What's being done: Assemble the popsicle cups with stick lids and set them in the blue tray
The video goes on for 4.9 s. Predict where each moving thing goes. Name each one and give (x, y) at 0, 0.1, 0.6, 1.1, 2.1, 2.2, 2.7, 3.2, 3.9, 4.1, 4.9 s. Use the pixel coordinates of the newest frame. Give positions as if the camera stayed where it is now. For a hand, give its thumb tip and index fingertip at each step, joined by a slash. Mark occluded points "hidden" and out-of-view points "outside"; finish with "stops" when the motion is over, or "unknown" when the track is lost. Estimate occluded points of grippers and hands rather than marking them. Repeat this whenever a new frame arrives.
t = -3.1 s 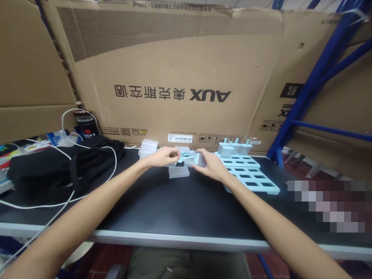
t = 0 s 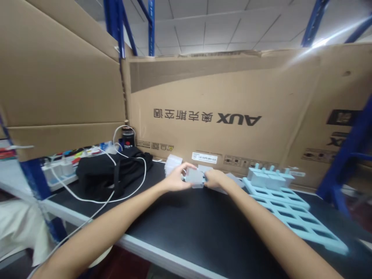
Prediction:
translucent popsicle cup: (194, 177) (191, 181) (191, 189) (213, 170) (209, 167) (208, 167) (205, 178) (200, 177) stops
light blue slotted lid: hidden hidden hidden (214, 159) hidden hidden (209, 176) (205, 177) stops
light blue popsicle stick: hidden hidden (212, 167) (220, 160) (227, 192) stops
left hand: (190, 183)/(194, 169) (189, 190)/(197, 177) (194, 201)/(195, 188) (222, 181)/(217, 161) (210, 176)/(217, 168) (209, 174)/(215, 167) (211, 186)/(211, 165) (207, 183)/(205, 172) (204, 184)/(204, 178) (205, 186)/(206, 180) (205, 186)/(206, 172)

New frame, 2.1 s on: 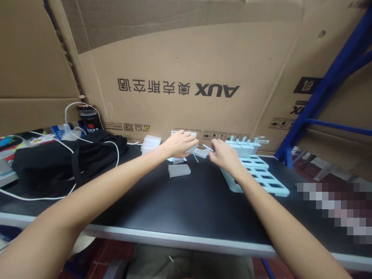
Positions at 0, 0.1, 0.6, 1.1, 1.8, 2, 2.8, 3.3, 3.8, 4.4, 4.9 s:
translucent popsicle cup: (189, 144) (188, 144) (184, 155) (180, 155) (177, 158) (176, 159) (178, 157) (179, 158) (180, 160) (262, 146) (260, 149)
light blue slotted lid: hidden hidden (189, 153) (185, 155) (183, 158) (182, 158) (184, 156) (184, 157) (185, 157) (262, 142) (260, 144)
light blue popsicle stick: hidden hidden hidden hidden hidden hidden (193, 149) (189, 154) (189, 154) (263, 138) (260, 141)
translucent popsicle cup: (179, 170) (179, 170) (179, 170) (179, 170) (179, 170) (179, 170) (179, 170) (179, 170) (179, 170) (182, 170) (188, 173)
left hand: (190, 153)/(197, 144) (189, 151)/(195, 144) (191, 162)/(190, 141) (186, 160)/(185, 150) (184, 162)/(184, 156) (185, 163)/(186, 158) (185, 163)/(186, 149) (185, 165)/(186, 150) (186, 164)/(186, 151) (187, 171)/(184, 165) (189, 177)/(191, 169)
right hand: (213, 151)/(211, 149) (213, 153)/(212, 151) (194, 160)/(192, 157) (192, 158)/(188, 156) (192, 160)/(190, 156) (197, 157)/(195, 156) (191, 150)/(191, 151) (184, 156)/(187, 154) (182, 160)/(185, 154) (265, 147)/(258, 144) (267, 147)/(260, 147)

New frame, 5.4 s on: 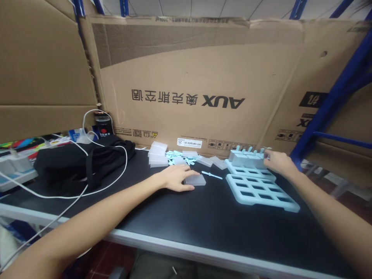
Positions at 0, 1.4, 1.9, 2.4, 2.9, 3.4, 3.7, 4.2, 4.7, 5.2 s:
translucent popsicle cup: (205, 161) (205, 156) (208, 157) (196, 152) (208, 148) (205, 159) (200, 161) (198, 162) (198, 165) (216, 164)
light blue slotted lid: hidden hidden hidden hidden (193, 158) (196, 160) (192, 161) (191, 160) (192, 162) (202, 165)
left hand: (194, 189)/(200, 174) (188, 174)/(188, 167) (190, 178)/(190, 170) (192, 175)/(194, 169) (194, 160)/(194, 156) (197, 162)/(198, 160) (193, 158)/(193, 153) (194, 156)/(193, 155) (195, 157)/(193, 159) (189, 171)/(189, 171)
right hand: (267, 160)/(264, 159) (206, 162)/(206, 152) (217, 162)/(215, 160) (194, 158)/(198, 154) (204, 154)/(206, 152) (194, 166)/(192, 161) (194, 167)/(197, 158) (189, 169)/(195, 151) (190, 168)/(193, 154) (209, 168)/(213, 158)

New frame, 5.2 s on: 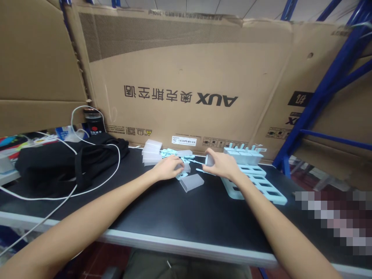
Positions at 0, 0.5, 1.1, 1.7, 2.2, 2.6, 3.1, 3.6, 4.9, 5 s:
translucent popsicle cup: (209, 160) (208, 165) (203, 163) (199, 161) (200, 160) (256, 155) (261, 160) (260, 162) hidden hidden
light blue slotted lid: (196, 163) (204, 165) (198, 162) (196, 159) (197, 155) (256, 148) (261, 154) (260, 157) hidden hidden
light blue popsicle stick: hidden (183, 164) (184, 151) (183, 150) (191, 156) (260, 144) (262, 149) (262, 151) hidden hidden
translucent popsicle cup: (216, 163) (216, 163) (216, 163) (216, 163) (216, 163) (216, 163) (216, 163) (216, 163) (210, 159) (208, 161)
left hand: (183, 169)/(183, 169) (184, 168)/(183, 165) (187, 153)/(186, 158) (184, 150)/(178, 153) (192, 159)/(191, 153) (195, 188)/(196, 181) (194, 186)/(196, 183) (194, 186)/(196, 183) (184, 182)/(183, 175) (182, 181)/(179, 178)
right hand: (203, 166)/(206, 155) (210, 173)/(206, 163) (202, 170)/(200, 163) (193, 165)/(198, 155) (193, 162)/(196, 150) (250, 149)/(261, 143) (254, 163)/(267, 155) (254, 167)/(269, 157) (211, 165)/(215, 155) (208, 167)/(213, 153)

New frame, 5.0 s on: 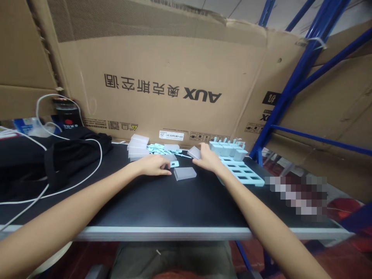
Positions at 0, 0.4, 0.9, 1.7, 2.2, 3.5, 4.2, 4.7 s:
translucent popsicle cup: (185, 174) (181, 173) (188, 162) (184, 161) (184, 162) (169, 151) (171, 151) (184, 154)
light blue slotted lid: (174, 164) (173, 165) (175, 164) (182, 158) (181, 160) (170, 148) (174, 143) (186, 147)
light blue popsicle stick: hidden hidden hidden hidden hidden (181, 150) (188, 134) (191, 142)
translucent popsicle cup: (195, 153) hidden hidden hidden hidden (193, 162) stops
left hand: (170, 173)/(167, 170) (174, 170)/(174, 164) (173, 167)/(173, 162) (181, 162)/(183, 157) (180, 162)/(181, 161) (166, 143)/(170, 149) (169, 150)/(166, 148) (177, 158)/(174, 151)
right hand: (195, 159)/(199, 146) (183, 184)/(181, 170) (190, 169)/(187, 157) (177, 163)/(184, 154) (179, 166)/(182, 155) (187, 155)/(185, 153) (185, 134)/(188, 133) (191, 150)/(186, 145)

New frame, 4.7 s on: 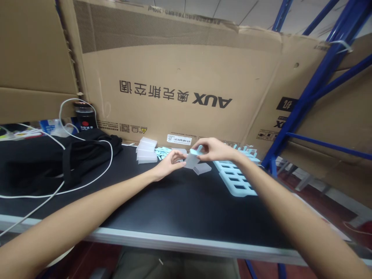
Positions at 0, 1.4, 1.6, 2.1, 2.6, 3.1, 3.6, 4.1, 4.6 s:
translucent popsicle cup: (192, 160) (247, 161) hidden hidden hidden hidden hidden hidden hidden
light blue slotted lid: (195, 153) (247, 154) hidden hidden hidden hidden hidden hidden hidden
light blue popsicle stick: (199, 148) (247, 150) hidden hidden hidden hidden hidden hidden hidden
translucent popsicle cup: (202, 168) (202, 168) (202, 168) (202, 168) (202, 168) (202, 166) (190, 172) (187, 172) (184, 156)
light blue slotted lid: hidden hidden hidden (184, 156) (190, 168) (188, 181) (187, 181) (185, 181) (176, 149)
left hand: (185, 163)/(182, 157) (177, 165)/(176, 162) (175, 167)/(173, 163) (178, 173)/(175, 167) (184, 172)/(180, 164) (186, 183)/(187, 178) (185, 185)/(185, 170) (185, 185)/(183, 172) (177, 154)/(173, 146)
right hand: (200, 156)/(194, 151) (242, 155)/(239, 154) (216, 162)/(210, 156) (187, 159)/(188, 158) (196, 171)/(195, 167) (206, 171)/(199, 165) (190, 174)/(188, 169) (188, 178)/(183, 170) (195, 162)/(190, 155)

